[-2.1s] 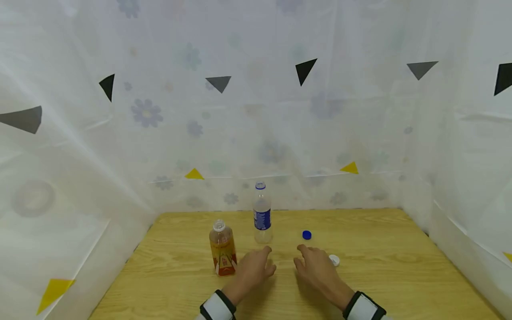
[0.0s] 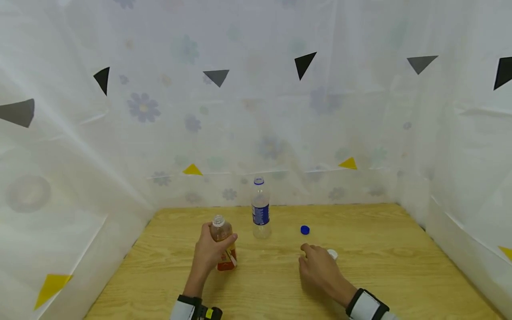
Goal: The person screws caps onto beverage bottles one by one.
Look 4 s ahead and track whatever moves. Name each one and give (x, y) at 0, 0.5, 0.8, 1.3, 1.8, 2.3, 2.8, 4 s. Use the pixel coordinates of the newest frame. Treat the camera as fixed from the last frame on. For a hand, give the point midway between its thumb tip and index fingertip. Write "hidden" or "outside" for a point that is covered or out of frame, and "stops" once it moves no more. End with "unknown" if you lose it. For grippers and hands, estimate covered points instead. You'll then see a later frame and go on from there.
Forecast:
orange-labeled tea bottle: (224, 244) (226, 244) (236, 242) (265, 250) stops
left hand: (227, 228) (231, 229) (243, 227) (275, 235) (279, 241) stops
right hand: (303, 255) (303, 253) (304, 252) (304, 252) (303, 252) (304, 251) (306, 249) (310, 222)

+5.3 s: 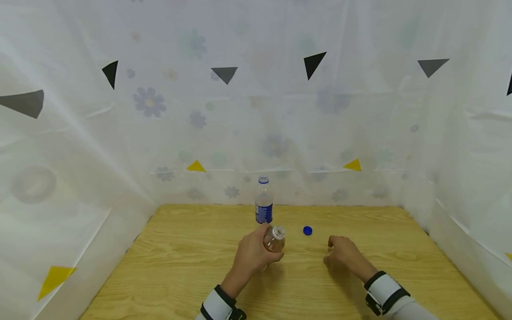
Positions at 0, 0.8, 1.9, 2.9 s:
white bottle cap: hidden hidden (325, 227) (323, 251)
right hand: (329, 254) (330, 256) (323, 227) (323, 252)

